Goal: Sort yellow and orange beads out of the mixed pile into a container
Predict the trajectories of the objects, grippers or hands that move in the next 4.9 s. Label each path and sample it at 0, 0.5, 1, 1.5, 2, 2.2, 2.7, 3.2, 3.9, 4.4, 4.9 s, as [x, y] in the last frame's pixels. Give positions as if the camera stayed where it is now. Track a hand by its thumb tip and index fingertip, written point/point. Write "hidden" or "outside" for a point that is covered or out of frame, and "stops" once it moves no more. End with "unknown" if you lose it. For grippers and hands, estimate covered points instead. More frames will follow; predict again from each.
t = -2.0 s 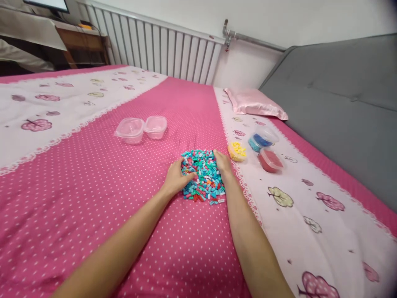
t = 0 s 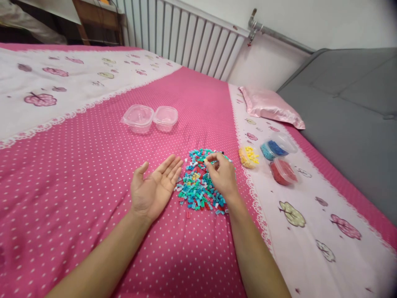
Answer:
left hand: [150, 161]/[174, 157] [157, 159]/[186, 161] [150, 159]/[178, 159] [151, 159]/[178, 159] [151, 159]/[179, 160] [151, 159]/[180, 160] [154, 160]/[182, 162] stops
right hand: [207, 162]/[205, 161] [197, 165]/[192, 163] [201, 178]/[195, 174] [199, 177]/[195, 174] [199, 169]/[198, 171] [200, 166]/[200, 169] [191, 166]/[189, 166] [204, 169]/[201, 167] [200, 174]/[198, 174] [191, 168]/[187, 163] [202, 163]/[196, 158]

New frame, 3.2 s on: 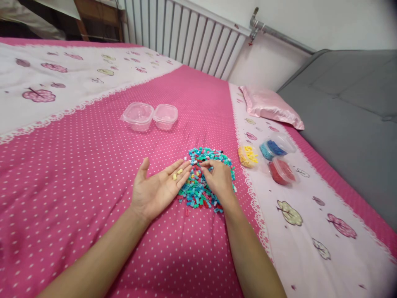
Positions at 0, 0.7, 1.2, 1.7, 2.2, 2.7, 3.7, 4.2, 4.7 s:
left hand: [153, 158]/[182, 160] [154, 159]/[181, 160] [154, 159]/[182, 161] [154, 159]/[183, 161] [150, 159]/[176, 158] [151, 159]/[176, 158] [154, 160]/[179, 159] [156, 159]/[184, 161] [146, 157]/[174, 155]
right hand: [203, 167]/[199, 165] [198, 172]/[197, 173] [190, 166]/[186, 161] [201, 161]/[195, 157] [196, 174]/[191, 173] [198, 180]/[193, 178] [194, 168]/[193, 165] [189, 170]/[186, 165] [197, 178]/[191, 176]

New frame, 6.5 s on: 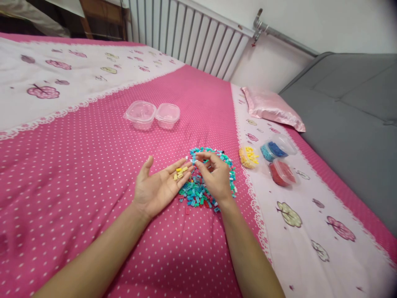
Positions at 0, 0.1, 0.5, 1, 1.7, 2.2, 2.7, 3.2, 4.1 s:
handful of yellow beads: [180, 173] [176, 171] [175, 171] [175, 171] [182, 174] [178, 170] [173, 167] stops
left hand: [157, 156]/[185, 160] [154, 156]/[181, 158] [152, 157]/[178, 157] [154, 157]/[178, 157] [159, 157]/[188, 161] [154, 155]/[183, 157] [150, 155]/[177, 154] stops
right hand: [197, 163]/[195, 156] [198, 165]/[195, 160] [192, 177]/[187, 173] [194, 178]/[191, 177] [192, 164]/[189, 163] [199, 163]/[195, 161] [202, 185]/[198, 189] [194, 183]/[188, 179] [202, 170]/[203, 169]

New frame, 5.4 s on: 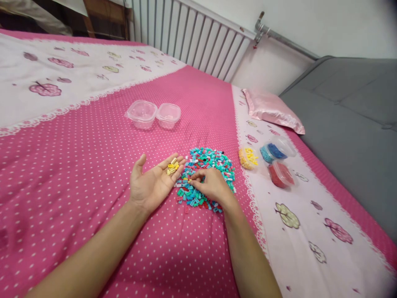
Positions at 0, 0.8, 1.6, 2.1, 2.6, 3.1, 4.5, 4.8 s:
handful of yellow beads: [173, 167] [170, 167] [178, 170] [172, 167] [172, 167] [172, 167] [181, 173] [179, 171]
left hand: [149, 154]/[176, 154] [148, 156]/[172, 155] [154, 153]/[184, 157] [148, 154]/[175, 155] [150, 154]/[175, 155] [149, 155]/[175, 155] [161, 157]/[187, 160] [158, 157]/[185, 160]
right hand: [192, 180]/[190, 181] [196, 169]/[196, 168] [195, 164]/[192, 162] [189, 181]/[185, 174] [188, 182]/[181, 178] [187, 185]/[181, 181] [187, 170]/[185, 162] [206, 157]/[204, 152]

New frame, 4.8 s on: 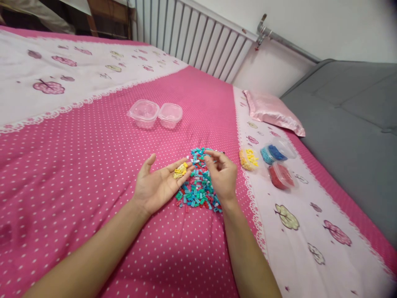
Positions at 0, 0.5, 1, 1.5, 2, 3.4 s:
handful of yellow beads: [181, 171] [181, 172] [196, 172] [209, 172] [262, 172] hidden
left hand: [160, 156]/[187, 159] [163, 162]/[185, 158] [195, 187]/[201, 163] [205, 174]/[207, 142] [169, 159]/[163, 148] [169, 159]/[163, 149]
right hand: [208, 157]/[205, 152] [197, 162]/[189, 163] [194, 171]/[183, 171] [220, 164]/[213, 159] [276, 169]/[272, 164] unknown

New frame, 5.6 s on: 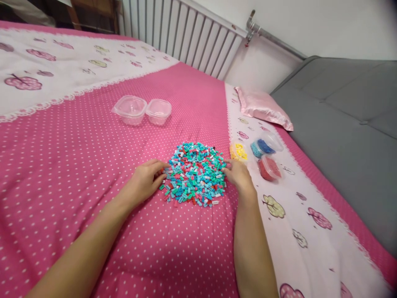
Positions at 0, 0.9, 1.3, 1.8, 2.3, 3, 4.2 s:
left hand: [167, 173]/[170, 171] [170, 181]/[176, 176] stops
right hand: [224, 169]/[224, 161] [219, 188]/[216, 187] [230, 179]/[226, 176] [219, 189]/[222, 186] [219, 175]/[209, 169] [214, 190]/[211, 187] [205, 173]/[206, 173]

